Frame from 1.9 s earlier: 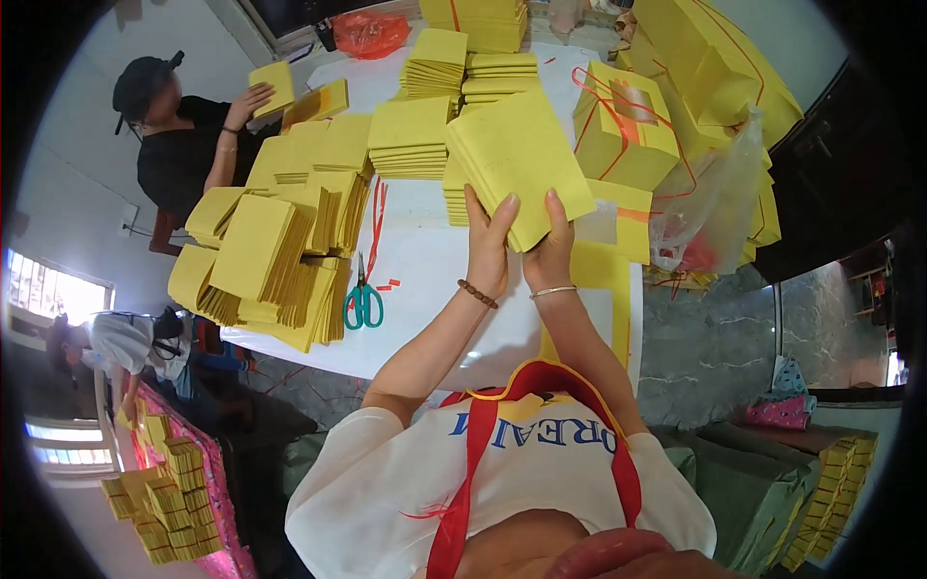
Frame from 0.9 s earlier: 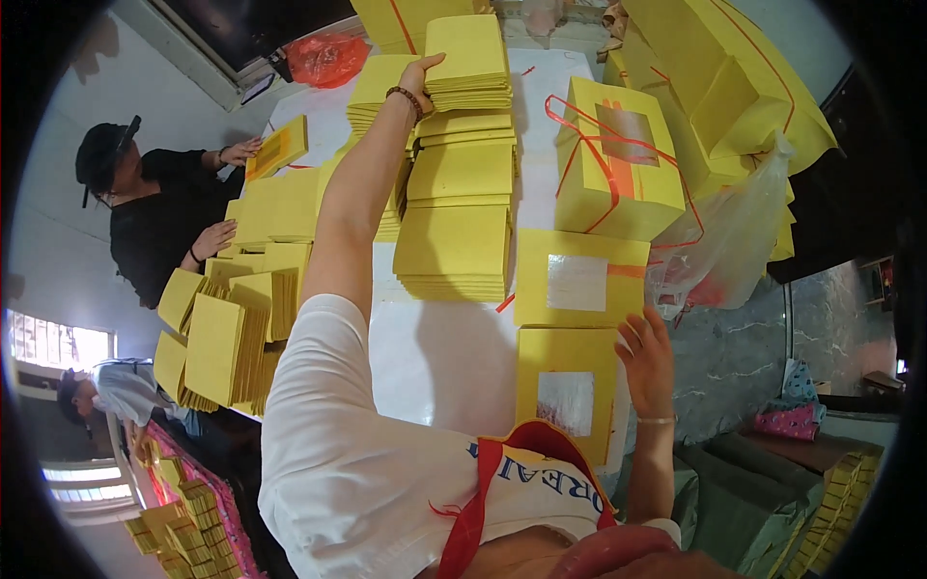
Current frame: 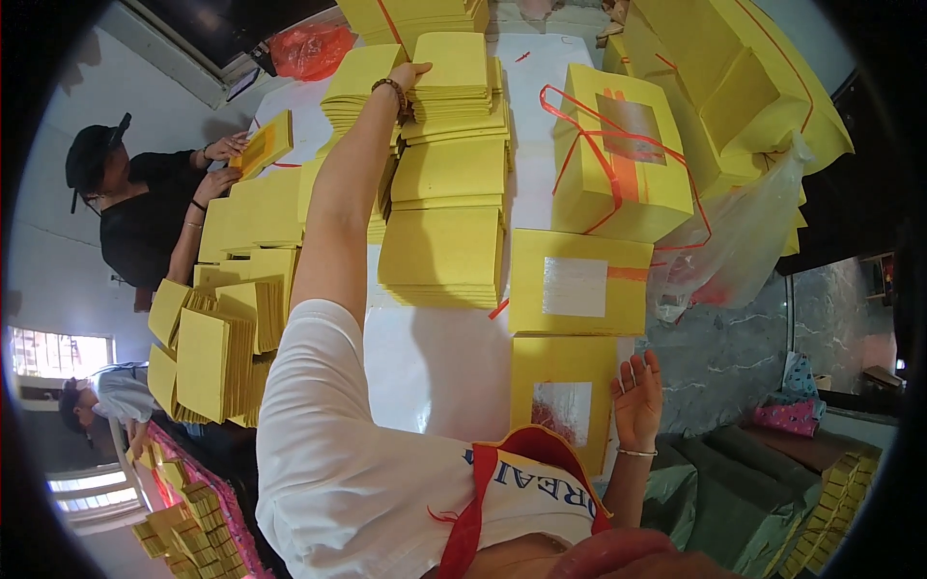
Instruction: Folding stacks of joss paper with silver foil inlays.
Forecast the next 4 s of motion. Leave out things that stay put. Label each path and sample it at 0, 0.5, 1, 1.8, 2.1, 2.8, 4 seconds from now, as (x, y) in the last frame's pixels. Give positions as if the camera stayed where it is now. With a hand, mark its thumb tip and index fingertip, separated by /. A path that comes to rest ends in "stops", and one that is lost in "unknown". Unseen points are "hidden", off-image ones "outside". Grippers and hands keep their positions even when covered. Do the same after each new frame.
left hand: (430, 63)/(432, 72) (439, 59)/(422, 45) (437, 76)/(433, 80) (444, 49)/(446, 42) (475, 244)/(481, 228) (517, 401)/(496, 370) (546, 317)/(541, 308)
right hand: (649, 371)/(648, 351) (650, 375)/(648, 355) (649, 372)/(647, 351) (675, 381)/(673, 357) (681, 387)/(684, 369) (630, 391)/(635, 366) (613, 397)/(613, 376)

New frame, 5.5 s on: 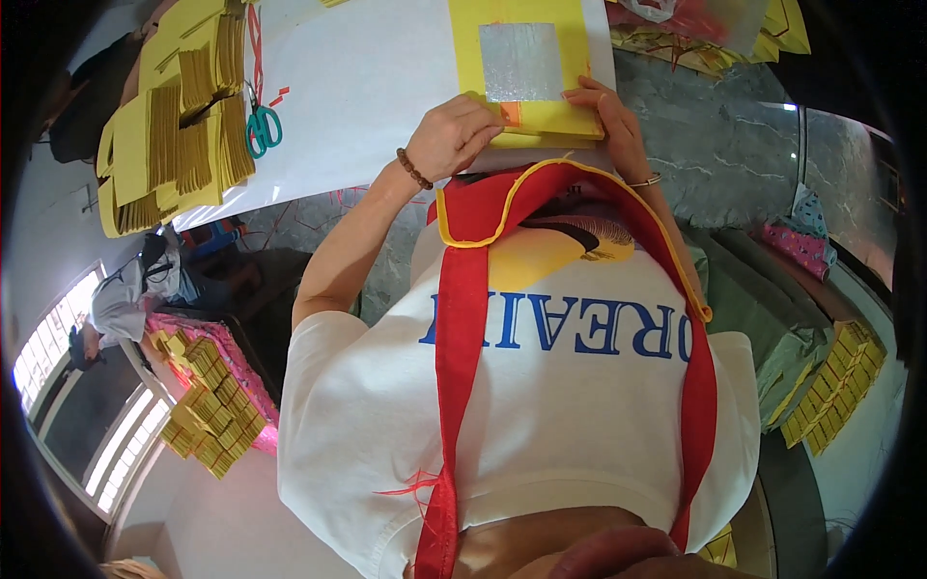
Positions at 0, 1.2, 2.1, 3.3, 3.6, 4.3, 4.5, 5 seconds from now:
yellow joss paper sheaf with silver foil: (521, 69) (523, 67) (521, 66) (530, 59) (523, 58) stops
left hand: (494, 136)/(496, 123) (488, 103)/(490, 109) (460, 103)/(478, 81) (482, 70)/(476, 80) (477, 60)/(476, 78) (469, 61)/(466, 59) (511, 60)/(498, 29) (547, 89)/(539, 49)
right hand: (601, 96)/(571, 99) (570, 114)/(572, 91) (575, 109)/(573, 94) (571, 88)/(576, 68) (569, 79)/(573, 57) (568, 73)/(572, 56) (567, 72)/(572, 54) (572, 85)/(583, 59)

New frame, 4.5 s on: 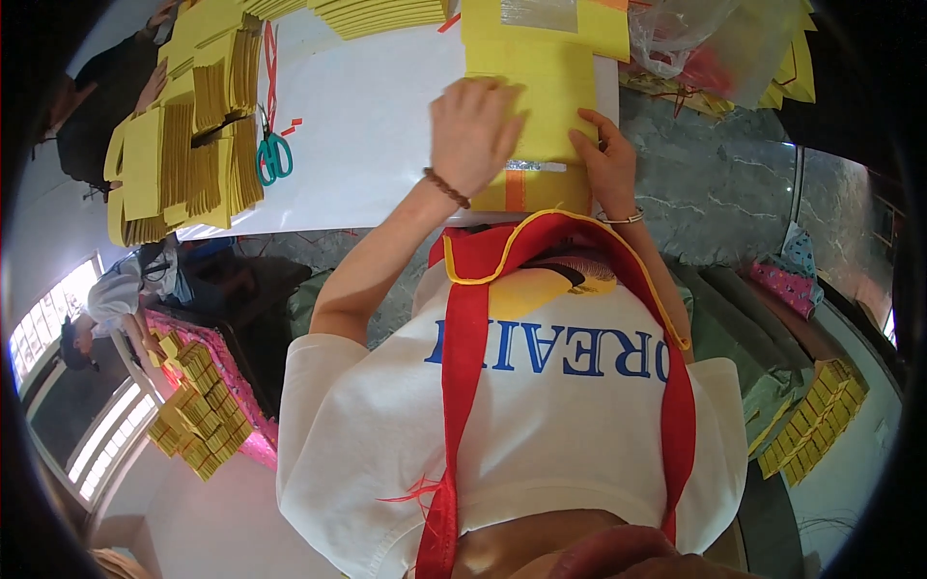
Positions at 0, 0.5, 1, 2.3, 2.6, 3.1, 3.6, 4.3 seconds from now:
yellow joss paper sheaf with silver foil: (533, 119) (531, 123) (532, 117) (449, 96) (387, 105) (389, 103) (385, 80) (383, 85)
left hand: (521, 124)/(512, 91) (552, 149)/(549, 109) (538, 147)/(543, 110) (458, 118)/(468, 78) (406, 132)/(399, 98) (416, 127)/(402, 91) (409, 105)/(396, 72) (510, 206)/(523, 177)
right hand: (573, 133)/(580, 112) (575, 148)/(589, 121) (539, 192)/(554, 145) (643, 151)/(626, 129) (615, 148)/(605, 132) (614, 152)/(608, 136) (612, 156)/(607, 140) (575, 165)/(574, 146)

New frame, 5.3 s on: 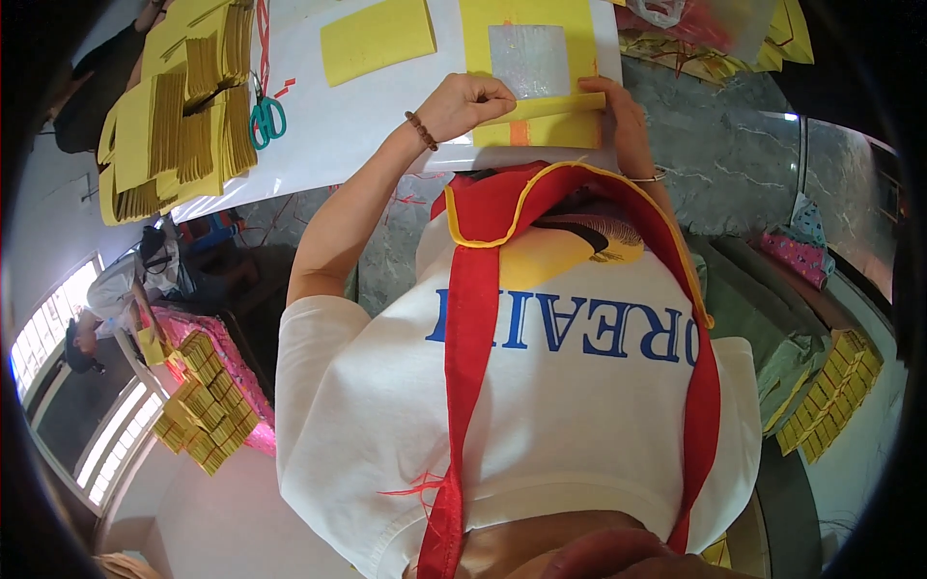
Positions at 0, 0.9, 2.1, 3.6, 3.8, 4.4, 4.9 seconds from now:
yellow joss paper sheaf with silver foil: (532, 69) (533, 65) (530, 74) (530, 71) (533, 69) (528, 72) (370, 22)
left hand: (510, 107)/(508, 108) (500, 80)/(503, 68) (487, 76)/(484, 80) (552, 112)/(558, 67) (549, 117)/(556, 71) (540, 110)/(553, 74) (370, 48)/(379, 15)
right hand: (605, 89)/(586, 86) (587, 94)/(591, 78) (578, 92)/(585, 67) (552, 131)/(564, 87) (543, 144)/(554, 96) (618, 95)/(607, 80) (629, 109)/(618, 97)

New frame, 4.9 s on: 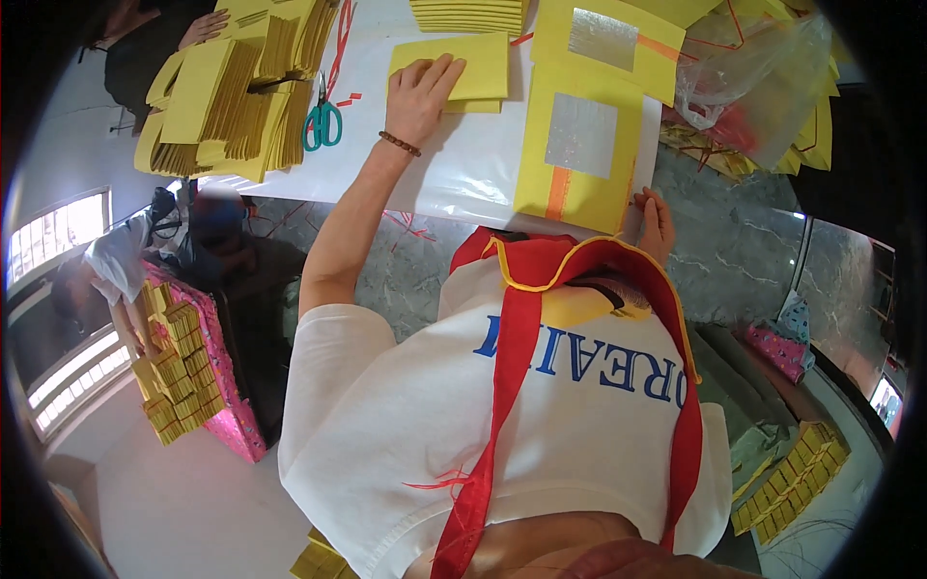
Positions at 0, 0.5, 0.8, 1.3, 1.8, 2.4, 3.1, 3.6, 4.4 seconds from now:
yellow joss paper sheaf with silver foil: (581, 139) (581, 139) (581, 139) (581, 139) (579, 144) (580, 143) (581, 142) (579, 161) (581, 148)
left hand: (442, 90)/(460, 61) (454, 109)/(462, 77) (462, 108)/(463, 77) (498, 121)/(507, 100) (545, 209)/(549, 194) (548, 188)/(542, 182) (534, 185)/(552, 151) (519, 198)/(545, 183) (539, 137)/(523, 152)
right hand: (652, 201)/(644, 188) (647, 198)/(641, 187) (647, 196)/(641, 186) (605, 204)/(611, 185) (628, 189)/(617, 182) (637, 186)/(619, 180) (615, 192)/(617, 183) (608, 225)/(608, 203) (612, 169)/(629, 147)

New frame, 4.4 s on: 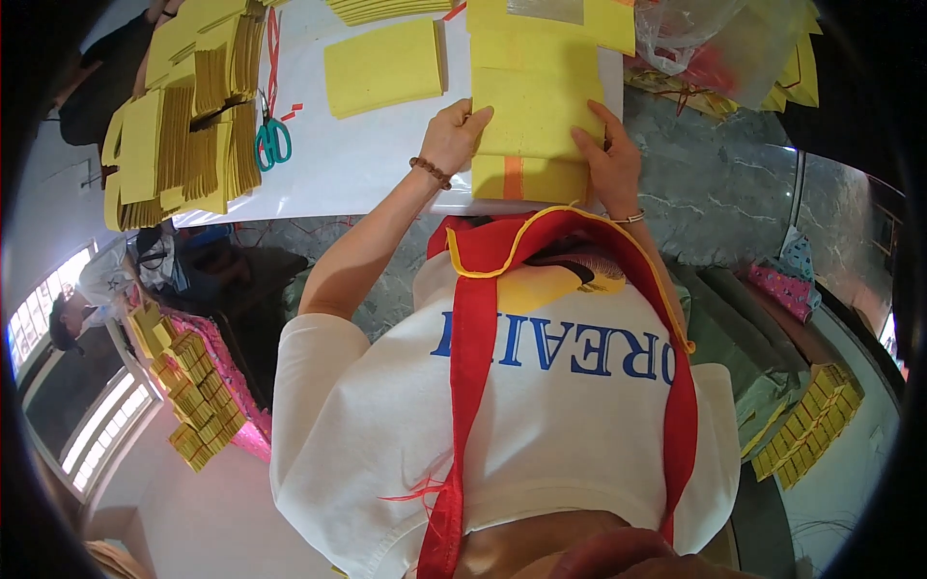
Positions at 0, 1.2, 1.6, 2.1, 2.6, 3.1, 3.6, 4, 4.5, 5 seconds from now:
yellow joss paper sheaf with silver foil: (537, 114) (536, 116) (537, 117) (533, 117) (537, 118) (525, 116) (479, 88) (382, 70) stops
left hand: (489, 111)/(477, 130) (557, 148)/(559, 97) (555, 147)/(560, 101) (533, 163)/(540, 127) (525, 153)/(537, 116) (517, 143)/(529, 111) (453, 110)/(468, 71) (382, 90)/(393, 65) (406, 97)/(402, 65) (403, 98)/(408, 67)
right hand: (574, 132)/(590, 105) (571, 128)/(586, 104) (548, 194)/(561, 148) (535, 197)/(551, 146) (536, 190)/(551, 137) (546, 179)/(575, 130) (556, 176)/(585, 134) (575, 180)/(604, 140) stops

